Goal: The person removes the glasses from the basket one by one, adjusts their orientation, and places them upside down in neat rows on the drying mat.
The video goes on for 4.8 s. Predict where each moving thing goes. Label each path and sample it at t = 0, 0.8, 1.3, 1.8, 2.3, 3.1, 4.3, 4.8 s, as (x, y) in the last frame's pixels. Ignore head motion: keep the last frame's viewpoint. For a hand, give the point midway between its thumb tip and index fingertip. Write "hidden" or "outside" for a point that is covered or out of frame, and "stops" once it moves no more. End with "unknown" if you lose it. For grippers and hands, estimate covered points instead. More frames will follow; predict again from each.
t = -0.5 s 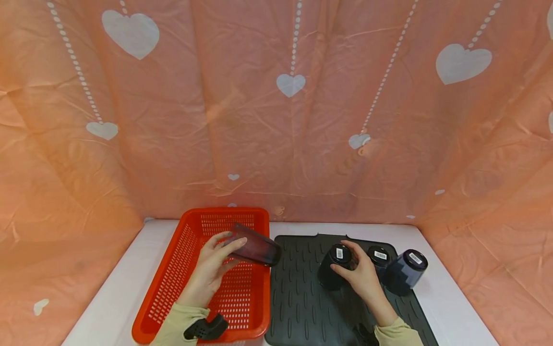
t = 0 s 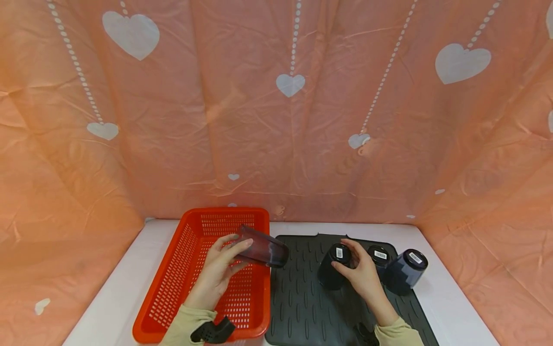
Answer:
dark translucent drinking glass: (262, 248) (268, 245) (271, 244) (276, 244) (283, 247) (287, 248) (290, 248) (293, 250)
left hand: (239, 238) (243, 235) (247, 235) (250, 235) (256, 238) (261, 239) (264, 239) (265, 242)
right hand: (334, 252) (334, 241) (329, 238) (320, 238) (310, 242) (305, 243) (296, 250) (300, 249)

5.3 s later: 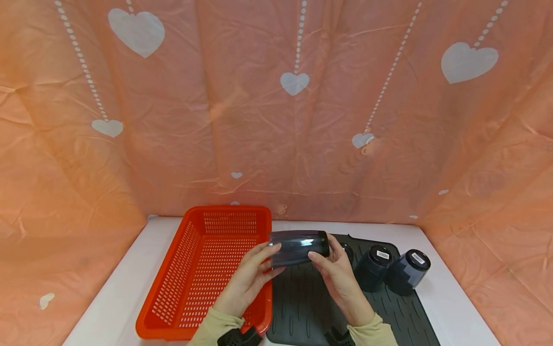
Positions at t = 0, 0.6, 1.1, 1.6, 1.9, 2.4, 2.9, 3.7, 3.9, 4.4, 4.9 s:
dark translucent drinking glass: (299, 247) (300, 245) (304, 244) (308, 248) (307, 251) (302, 259) (300, 262) stops
left hand: (274, 244) (277, 247) (270, 245) (249, 244) (241, 242) (230, 242) (229, 243) stops
right hand: (309, 243) (313, 237) (317, 234) (316, 240) (310, 244) (300, 251) (298, 252) stops

